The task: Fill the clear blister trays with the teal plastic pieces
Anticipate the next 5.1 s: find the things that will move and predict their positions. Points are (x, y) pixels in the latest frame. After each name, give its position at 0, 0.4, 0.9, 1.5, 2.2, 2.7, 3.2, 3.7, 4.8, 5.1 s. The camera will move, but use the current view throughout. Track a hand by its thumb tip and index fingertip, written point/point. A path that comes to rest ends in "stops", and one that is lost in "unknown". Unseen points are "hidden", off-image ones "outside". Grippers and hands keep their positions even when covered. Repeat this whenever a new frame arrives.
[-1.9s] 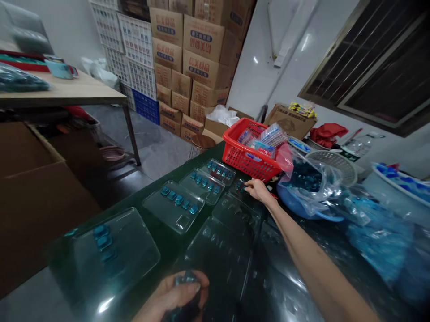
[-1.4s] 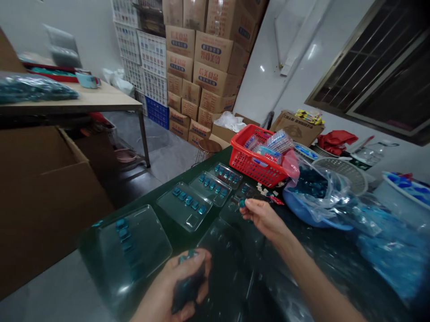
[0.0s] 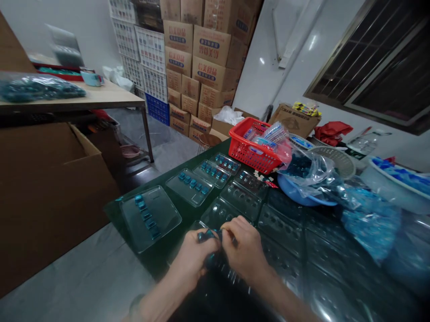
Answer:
bunch of teal plastic pieces: (208, 245) (206, 247) (213, 248) (213, 253) (203, 231) (204, 228) (198, 241) (215, 261) (220, 254) (223, 257)
teal plastic piece: (220, 234) (223, 235) (226, 236) (227, 240) (248, 173) (244, 174) stops
teal plastic piece: hidden hidden hidden hidden hidden hidden hidden (233, 244) (235, 245) (239, 250)
left hand: (219, 242)/(218, 245) (220, 243)/(223, 245) (224, 241)/(225, 242) (225, 246)/(226, 245) (215, 236)/(215, 244) (215, 234)/(216, 243) (207, 233)/(214, 231) (223, 245)/(233, 236) (234, 248)/(236, 242) (237, 252)/(240, 248)
right hand: (228, 231)/(222, 237) (230, 239)/(223, 231) (231, 237)/(227, 232) (231, 247)/(226, 237) (249, 172)/(250, 171) (246, 175)/(247, 173) (228, 211)/(223, 202) (240, 247)/(234, 244) (239, 254)/(238, 245) (242, 259)/(240, 245)

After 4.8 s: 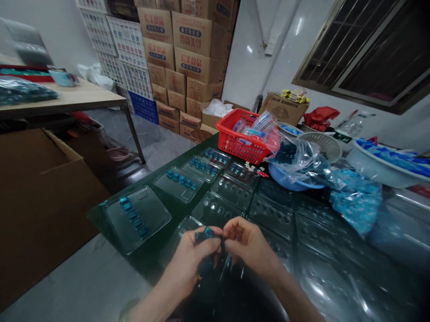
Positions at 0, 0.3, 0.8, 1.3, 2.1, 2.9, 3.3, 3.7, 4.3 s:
bunch of teal plastic pieces: (204, 248) (208, 250) (205, 250) (208, 239) (205, 227) (218, 225) stops
teal plastic piece: (222, 237) (228, 242) (226, 244) (228, 246) (237, 232) (260, 247) (269, 264) (271, 278) (267, 269)
left hand: (220, 240)/(223, 234) (223, 243)/(226, 239) (220, 237)/(224, 234) (224, 241)/(226, 235) (220, 228)/(221, 227) (247, 245)/(252, 242) (246, 254)/(248, 263) (251, 259)/(248, 259) (242, 256)/(242, 254)
right hand: (226, 245)/(225, 236) (230, 250)/(228, 237) (225, 252)/(227, 247) (231, 241)/(227, 242) (239, 234)/(236, 226) (245, 243)/(246, 242) (255, 248)/(246, 249) (254, 257)/(248, 256) (249, 259)/(250, 267)

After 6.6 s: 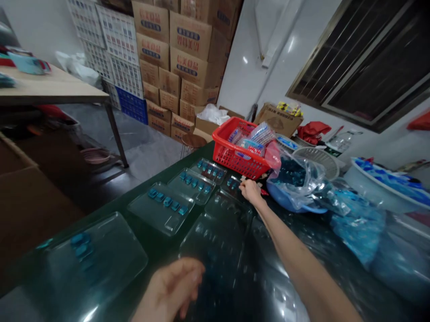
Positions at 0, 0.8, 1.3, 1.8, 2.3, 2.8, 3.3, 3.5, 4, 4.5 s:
teal plastic piece: hidden (214, 262) (222, 271) (230, 321) outside outside outside outside outside (247, 321)
left hand: (202, 269)/(206, 278) (203, 272)/(209, 258) (220, 272)/(216, 266) (225, 314)/(227, 308) (226, 321)/(228, 307) outside outside outside outside (237, 304)/(242, 310)
right hand: (240, 185)/(242, 183) (216, 260)/(212, 259) (226, 261)/(218, 255) (232, 296)/(225, 291) outside/(229, 305) outside outside/(247, 320) outside/(250, 320) outside (243, 321)/(239, 317)

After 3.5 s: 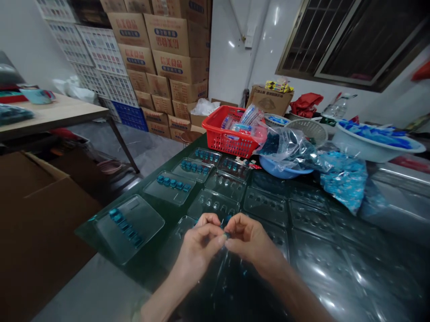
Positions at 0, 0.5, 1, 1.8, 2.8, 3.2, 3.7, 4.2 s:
teal plastic piece: (227, 235) (230, 241) (225, 232) (239, 167) (235, 167) stops
teal plastic piece: hidden hidden hidden hidden (198, 223) (202, 220) (210, 228) (213, 236)
left hand: (225, 238)/(226, 244) (227, 240)/(228, 249) (223, 230)/(227, 233) (207, 214)/(208, 200) (198, 225)/(205, 222) (200, 218)/(202, 221) (206, 227)/(206, 228) (209, 231)/(208, 238)
right hand: (227, 244)/(230, 234) (232, 251)/(233, 236) (227, 237)/(225, 236) (238, 166)/(240, 168) (230, 183)/(228, 175) (207, 226)/(202, 214) (208, 238)/(209, 232) (211, 245)/(216, 244)

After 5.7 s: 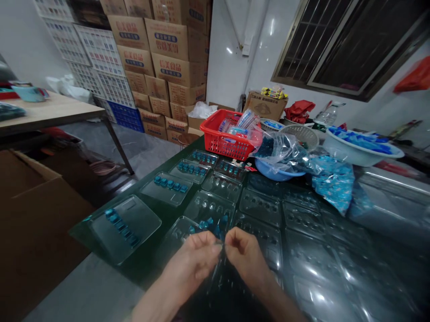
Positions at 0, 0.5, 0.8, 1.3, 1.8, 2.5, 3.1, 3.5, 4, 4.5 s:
teal plastic piece: (222, 244) (226, 239) (225, 236) (241, 171) (240, 172) (241, 172) (235, 172) stops
teal plastic piece: hidden hidden hidden hidden hidden hidden (205, 220) (202, 215) (208, 220) (212, 173)
left hand: (220, 246)/(215, 250) (224, 233)/(222, 236) (225, 226)/(219, 221) (206, 213)/(207, 216) unknown
right hand: (225, 246)/(229, 251) (227, 248)/(224, 243) (225, 243)/(222, 237) (241, 170)/(242, 170) (240, 170)/(241, 169) (241, 171)/(242, 169) (234, 181)/(230, 175) (226, 212)/(221, 206) (212, 226)/(207, 219) (215, 177)/(212, 174)

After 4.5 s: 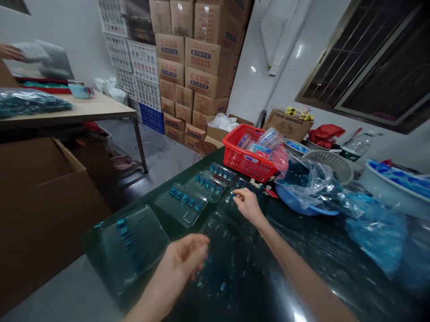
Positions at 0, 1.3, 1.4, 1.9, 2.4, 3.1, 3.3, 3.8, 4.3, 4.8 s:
teal plastic piece: hidden (217, 256) (219, 256) (226, 260) (223, 264) (236, 287) (236, 279) (242, 211) (234, 201) (236, 204)
left hand: (208, 245)/(211, 243) (219, 256)/(217, 263) (218, 254)/(217, 264) (221, 262)/(227, 259) (227, 274)/(227, 268) (233, 285)/(232, 293) (231, 272)/(231, 281) (219, 255)/(225, 255) (196, 248)/(198, 246) (211, 266)/(218, 260)
right hand: (235, 198)/(232, 194) (227, 261)/(221, 244) (225, 266)/(220, 250) (230, 268)/(224, 262) (231, 275)/(229, 268) (241, 289)/(244, 282) (245, 287)/(240, 272) (245, 215)/(241, 207) (235, 201)/(236, 200) (235, 207)/(237, 195)

